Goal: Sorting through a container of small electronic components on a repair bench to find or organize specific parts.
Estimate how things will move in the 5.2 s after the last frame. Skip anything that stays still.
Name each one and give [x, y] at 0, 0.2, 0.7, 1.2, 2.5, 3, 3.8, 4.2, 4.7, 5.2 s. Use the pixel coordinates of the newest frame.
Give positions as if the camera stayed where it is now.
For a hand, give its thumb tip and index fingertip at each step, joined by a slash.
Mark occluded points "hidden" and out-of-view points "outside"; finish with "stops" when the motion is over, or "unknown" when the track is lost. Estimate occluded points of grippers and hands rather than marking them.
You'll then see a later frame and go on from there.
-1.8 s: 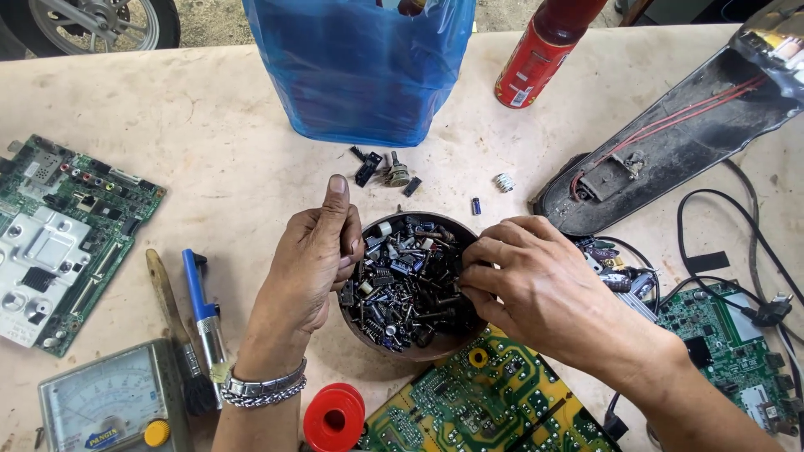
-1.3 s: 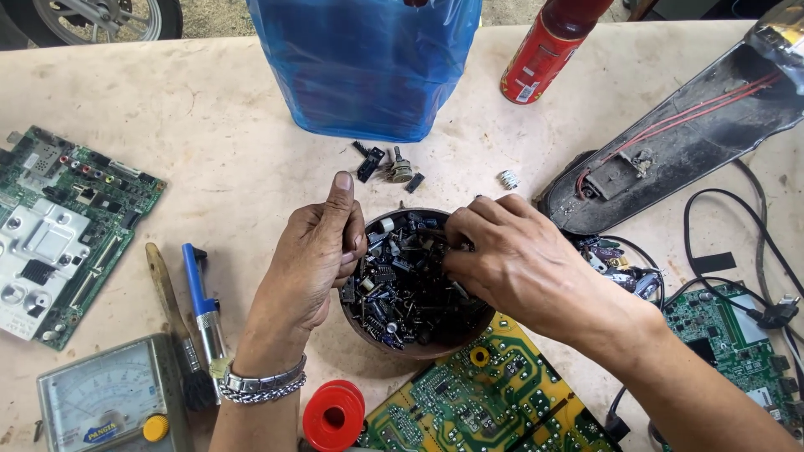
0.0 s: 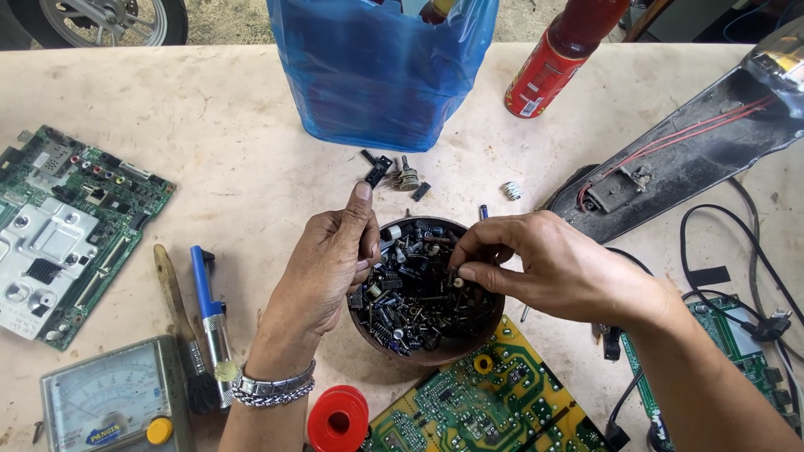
left hand: [366, 186]/[367, 254] [367, 186]/[368, 254] [362, 184]/[366, 250] [363, 185]/[365, 250] [366, 186]/[368, 251] [367, 187]/[367, 251] [366, 187]/[366, 252] [404, 204]/[396, 273] [386, 193]/[378, 251] [384, 193]/[378, 252]
right hand: [463, 276]/[452, 270] [466, 259]/[454, 264] [463, 269]/[426, 261] [453, 288]/[412, 273] [430, 281]/[425, 263] [437, 282]/[437, 269] [464, 249]/[466, 245] [425, 253]/[419, 238] [448, 291]/[428, 284] [427, 280]/[425, 271]

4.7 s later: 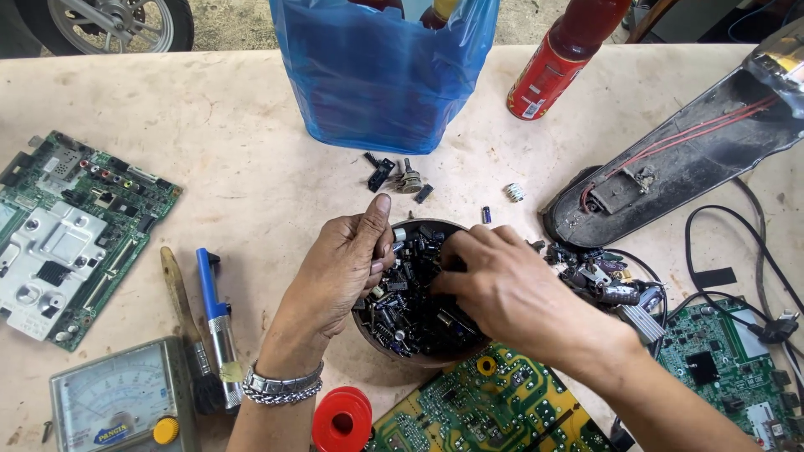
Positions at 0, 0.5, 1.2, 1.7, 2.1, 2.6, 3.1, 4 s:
left hand: [388, 197]/[380, 255] [386, 197]/[381, 256] [385, 193]/[388, 253] [385, 192]/[386, 252] [384, 191]/[385, 251] [382, 195]/[386, 256] [372, 193]/[373, 250] [369, 191]/[370, 250]
right hand: [451, 295]/[430, 288] [430, 284]/[428, 275] [420, 285]/[424, 283] [438, 275]/[435, 281] [428, 279]/[437, 282] [436, 269]/[425, 261] [396, 340]/[368, 305] [408, 342]/[393, 323]

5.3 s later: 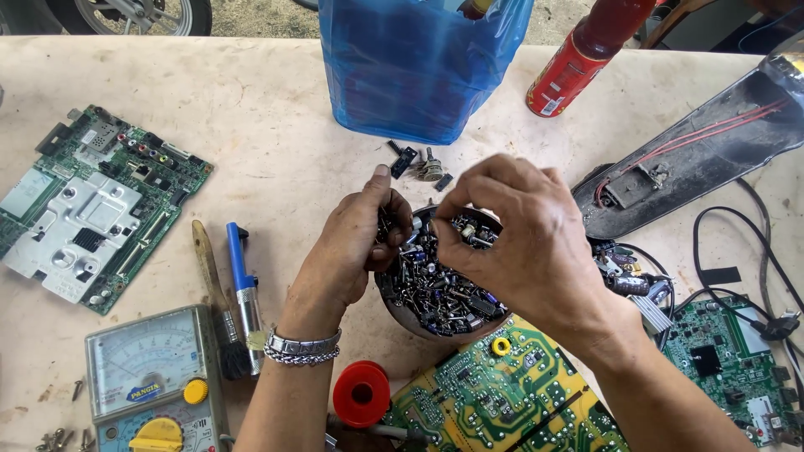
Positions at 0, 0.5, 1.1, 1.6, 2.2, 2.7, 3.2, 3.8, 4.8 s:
handful of small dark screws: [383, 225] hidden hidden hidden [353, 239] [353, 233] [328, 229] [333, 227] [342, 231]
left hand: [385, 164]/[407, 220] [384, 165]/[396, 217] [356, 171]/[370, 217] [355, 186]/[359, 221] [353, 184]/[372, 222] [361, 191]/[366, 229] [339, 180]/[340, 219] [341, 179]/[344, 224] [352, 184]/[351, 227]
right hand: [436, 227]/[445, 219] [424, 283]/[424, 269] [430, 271]/[431, 272] [434, 267]/[432, 262] [376, 244]/[376, 235] [420, 279]/[425, 258] [454, 260]/[445, 251] [421, 260]/[401, 257] [414, 298]/[394, 258]

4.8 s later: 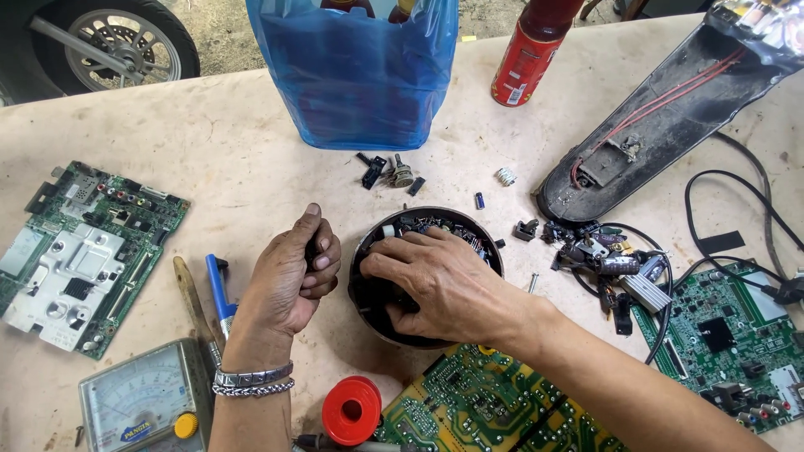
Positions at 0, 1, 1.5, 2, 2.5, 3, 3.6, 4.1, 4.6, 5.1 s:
left hand: [315, 202]/[320, 246] [318, 205]/[324, 246] [326, 209]/[333, 236] [328, 205]/[337, 249] stops
right hand: [392, 309]/[366, 271] [396, 311]/[393, 303] [329, 248]/[324, 241] [395, 290]/[393, 289] [430, 301]/[429, 292] [394, 292]/[397, 278] [360, 256]/[361, 257] [399, 282]/[398, 284] [408, 290]/[412, 289] [353, 243]/[356, 239]

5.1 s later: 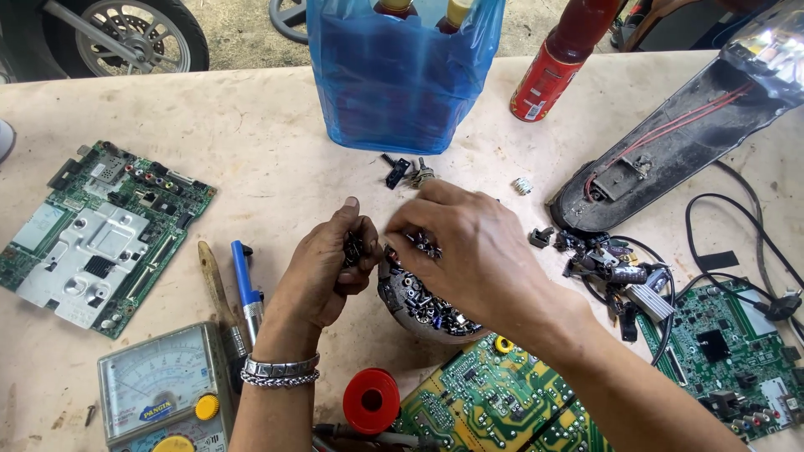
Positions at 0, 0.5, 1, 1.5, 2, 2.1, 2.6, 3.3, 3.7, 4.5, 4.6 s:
left hand: [354, 197]/[368, 243] [365, 203]/[376, 244] [357, 206]/[376, 243] [392, 217]/[413, 257] stops
right hand: [389, 237]/[390, 234] [458, 275]/[429, 246] [434, 353]/[419, 347] [479, 300]/[451, 289] [482, 294]/[471, 283] [448, 309]/[461, 292] [487, 281]/[489, 279] [505, 287]/[483, 289] [494, 279]/[461, 281] [464, 280]/[462, 275] [462, 275]/[454, 271]

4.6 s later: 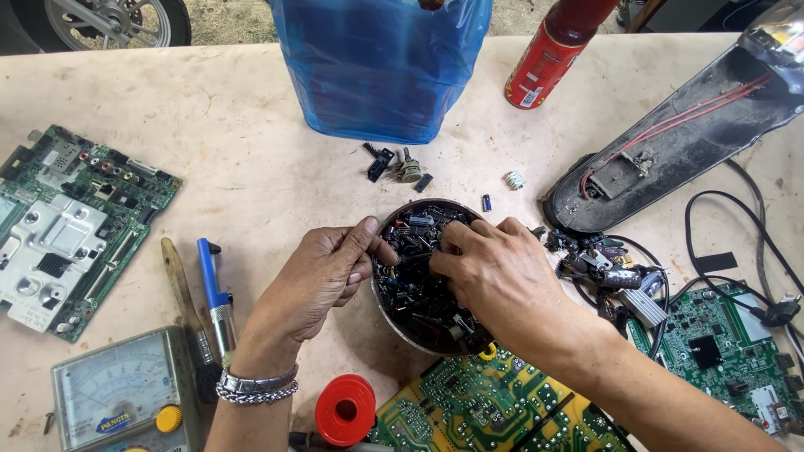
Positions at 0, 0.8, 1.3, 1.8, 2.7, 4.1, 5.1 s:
right hand: [449, 278]/[440, 274] [455, 278]/[458, 280] [443, 277]/[448, 277] [443, 276]/[447, 280] [462, 299]/[444, 302] [505, 295]/[467, 281] [464, 283]/[458, 285]

